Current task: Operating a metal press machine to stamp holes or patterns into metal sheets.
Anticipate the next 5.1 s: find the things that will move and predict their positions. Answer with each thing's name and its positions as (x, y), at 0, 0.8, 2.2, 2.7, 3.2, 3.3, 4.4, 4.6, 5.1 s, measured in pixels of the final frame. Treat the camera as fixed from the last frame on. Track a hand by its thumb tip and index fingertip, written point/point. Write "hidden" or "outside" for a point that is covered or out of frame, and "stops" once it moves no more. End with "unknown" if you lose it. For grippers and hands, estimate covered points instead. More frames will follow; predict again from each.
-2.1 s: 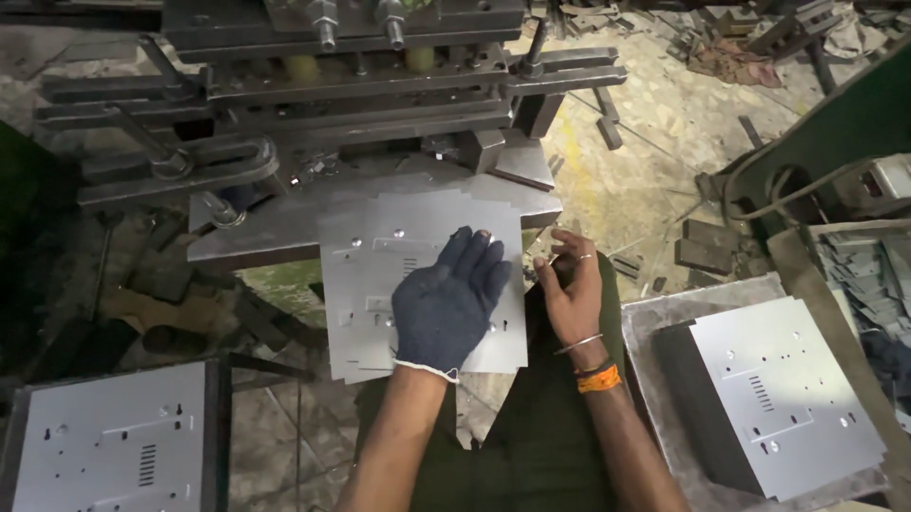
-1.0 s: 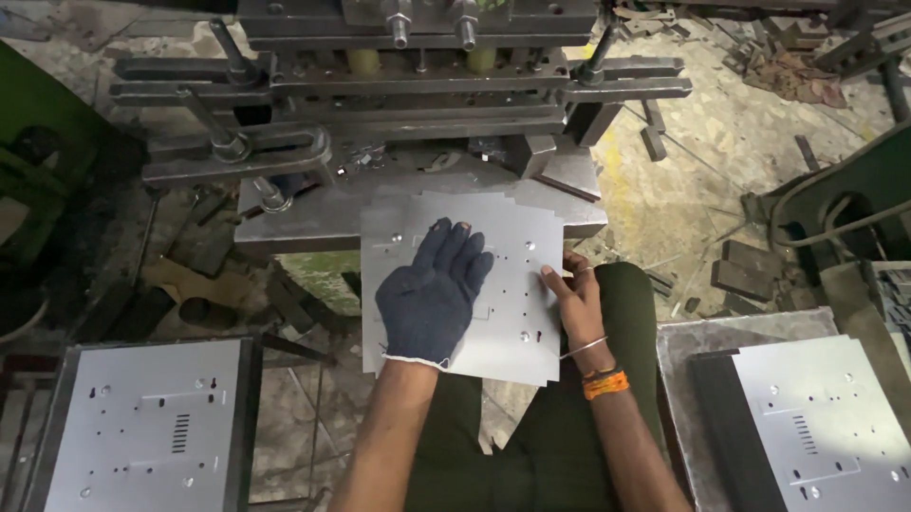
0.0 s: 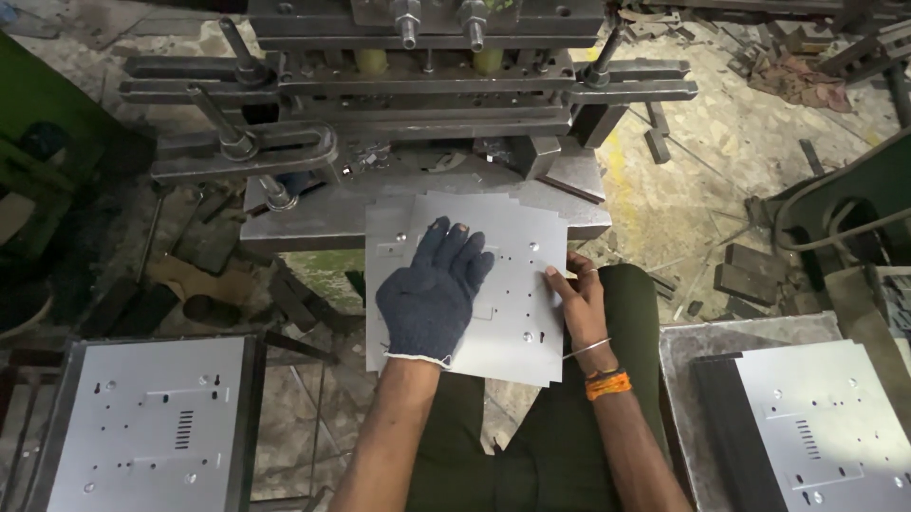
stack of notched metal sheets: (467, 289) (468, 289) (461, 286) (574, 304) (864, 418) (845, 411) (864, 430) stops
left hand: (415, 271)/(445, 224) (357, 270)/(393, 224) (362, 263)/(362, 247) (483, 290)/(483, 247) (803, 426)/(789, 368) (785, 421)/(763, 360) (699, 341)/(710, 338) (534, 282)/(571, 266) (218, 364)/(219, 326)
right hand: (550, 271)/(561, 257) (544, 266)/(542, 256) (516, 249)/(519, 254) (647, 278)/(641, 274) outside (894, 380)/outside (816, 331)/(871, 322) (666, 265)/(700, 241) (259, 335)/(270, 307)

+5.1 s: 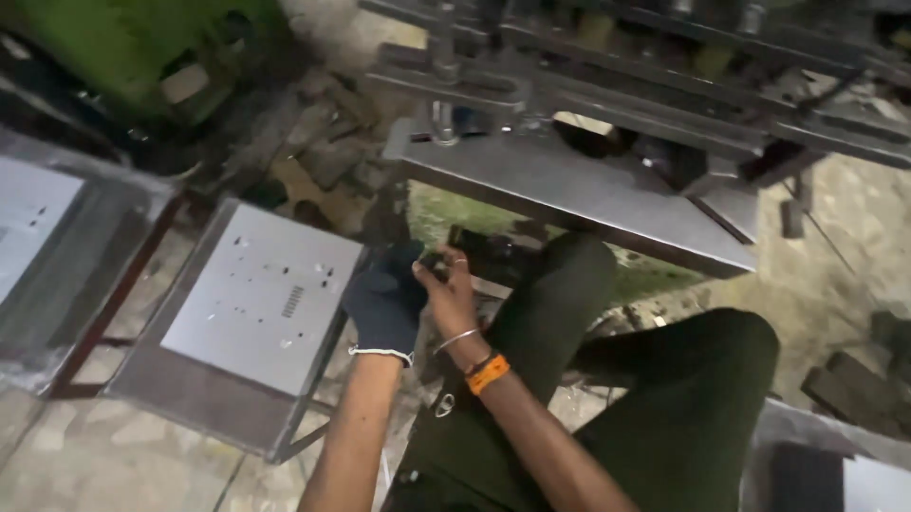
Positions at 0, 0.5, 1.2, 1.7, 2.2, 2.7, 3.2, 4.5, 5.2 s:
punched metal sheet: (263, 297) (263, 297) (303, 281) (323, 289) (328, 289) (532, 299) (698, 246) (691, 210) (702, 257)
left hand: (388, 276)/(399, 244) (277, 281)/(233, 255) (281, 300)/(228, 280) (242, 281)/(237, 298) (244, 293)/(245, 298) (399, 309)/(416, 280) (570, 234)/(579, 227) (574, 184)/(594, 159) (611, 205)/(641, 220)
right hand: (419, 268)/(437, 249) (414, 289)/(415, 286) (364, 332)/(360, 328) (377, 335)/(376, 331) (382, 342)/(393, 337) (614, 310)/(608, 301) (793, 272)/(781, 261) (775, 228)/(761, 224) (743, 267)/(759, 246)

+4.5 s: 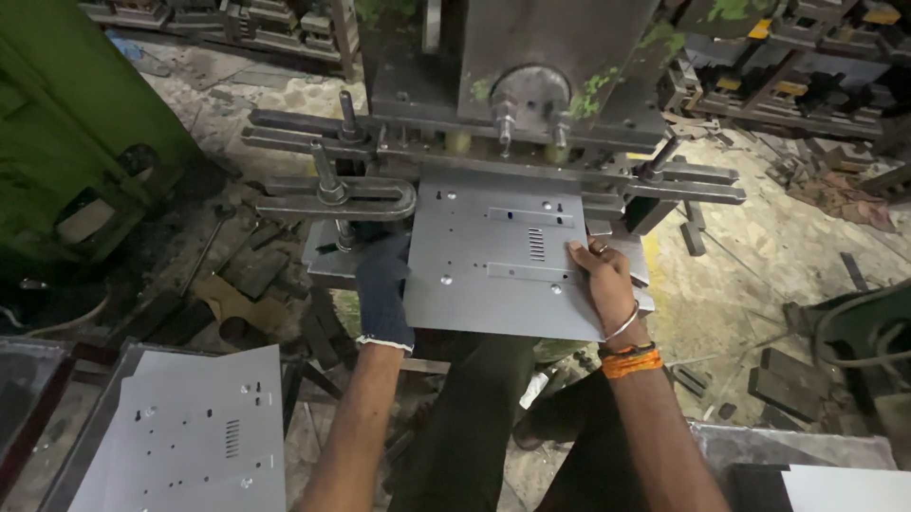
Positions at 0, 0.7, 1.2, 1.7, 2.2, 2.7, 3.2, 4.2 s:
punched metal sheet: (501, 257) (512, 300) (536, 393) (523, 307) (502, 259) (497, 253) (500, 256) (469, 372)
left hand: (403, 263)/(414, 236) (416, 287)/(454, 285) (458, 380)/(478, 364) (469, 334)/(472, 318) (446, 244)/(450, 241) (439, 236)/(443, 233) (438, 234)/(443, 229) (333, 349)/(333, 343)
right hand: (574, 248)/(565, 247) (561, 288)/(569, 265) (493, 368)/(483, 274) (589, 301)/(586, 275) (569, 256)/(570, 261) (566, 253)/(566, 264) (566, 252)/(561, 239) (522, 328)/(537, 308)

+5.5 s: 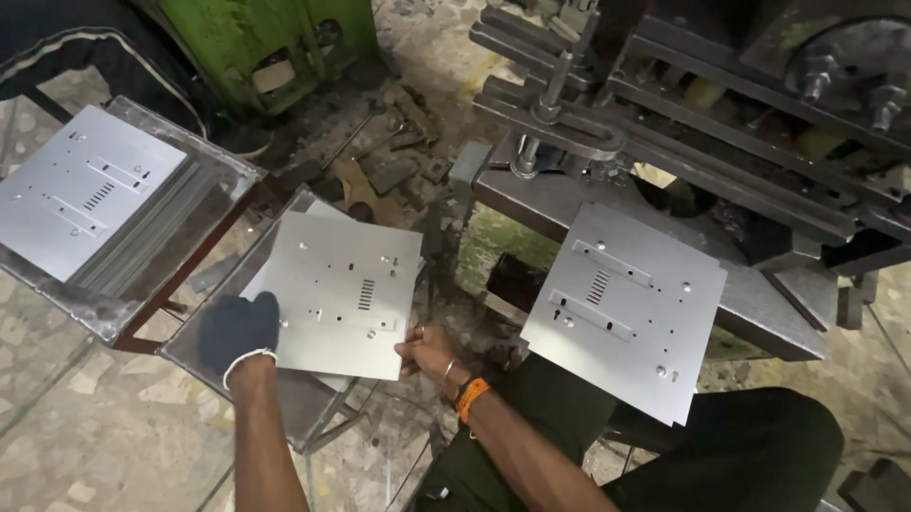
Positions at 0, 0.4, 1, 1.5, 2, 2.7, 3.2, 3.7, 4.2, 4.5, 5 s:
punched metal sheet: (339, 296) (359, 284) (689, 279) (685, 236) (688, 233) (680, 291) (675, 340) (705, 256) (688, 247) (682, 240) (635, 303)
left hand: (258, 294)/(244, 312) (280, 286)/(283, 298) (621, 243)/(628, 238) (639, 193)/(636, 196) (642, 191)/(642, 189) (639, 234)/(638, 229) (650, 339)/(659, 314) (663, 214)/(665, 210) (644, 188)/(649, 176) (638, 187)/(638, 185) (463, 210)/(463, 199)
right hand: (396, 347)/(399, 345) (427, 344)/(430, 329) (774, 309)/(775, 291) (770, 260)/(762, 269) (776, 253)/(763, 253) (742, 290)/(764, 296) (661, 338)/(722, 256) (803, 283)/(779, 283) (787, 263)/(776, 270) (782, 264)/(775, 252) (735, 286)/(772, 267)

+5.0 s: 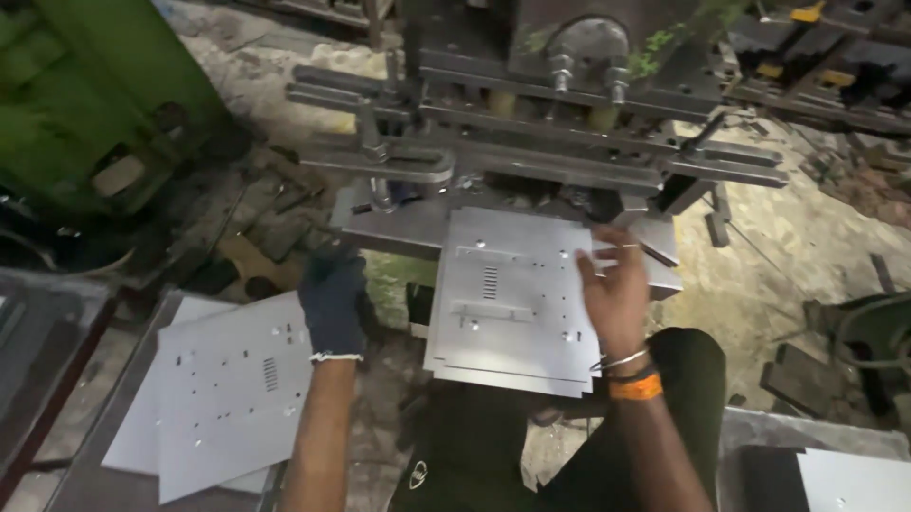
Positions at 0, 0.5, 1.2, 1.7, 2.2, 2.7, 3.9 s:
punched metal sheet: (236, 391) (236, 391) (236, 389) (242, 391) (250, 393) (459, 322) (550, 240)
left hand: (336, 260)/(333, 250) (242, 371)/(227, 340) (224, 381)/(203, 359) (199, 427)/(170, 396) (170, 428)/(159, 443) (395, 349)/(397, 316) (480, 216)/(484, 210)
right hand: (582, 256)/(604, 232) (340, 376)/(348, 345) (326, 404)/(337, 385) (323, 406)/(329, 395) (339, 409)/(332, 400) (548, 330)/(553, 343) (622, 243)/(616, 244)

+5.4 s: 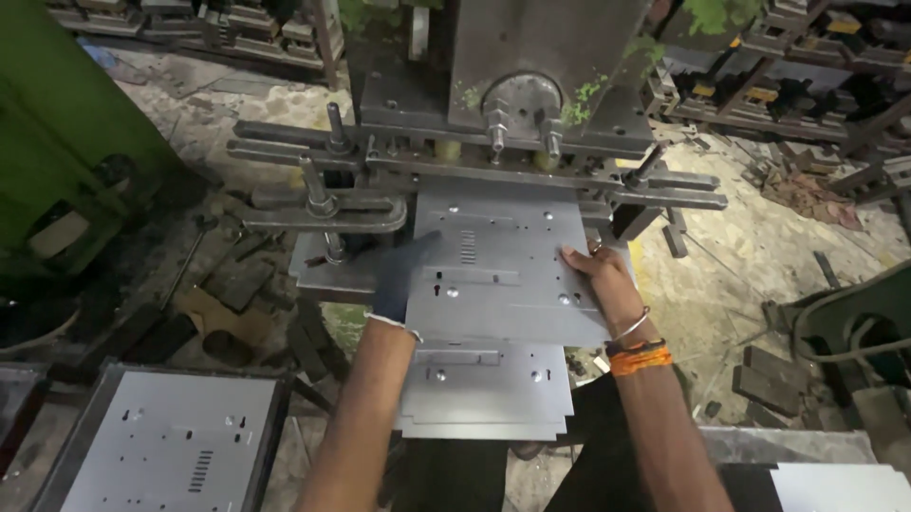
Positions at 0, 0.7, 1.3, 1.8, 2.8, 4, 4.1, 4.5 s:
punched metal sheet: (503, 260) (485, 260) (473, 330) stops
punched metal sheet: (169, 461) (169, 461) (169, 461) (169, 461) (169, 461) (170, 466) (176, 462) (194, 455)
left hand: (433, 240)/(439, 235) (360, 254)/(380, 249) (260, 380)/(269, 340) (140, 420)/(168, 387) (75, 510)/(42, 492) (116, 477)/outside (124, 476)/(61, 511) (126, 494)/outside
right hand: (565, 249)/(564, 266) (546, 251)/(545, 240) (418, 337)/(425, 303) (310, 458)/(303, 427) (301, 487)/(301, 473) (264, 498)/(264, 502) (265, 497)/(264, 503) (273, 491)/(268, 493)

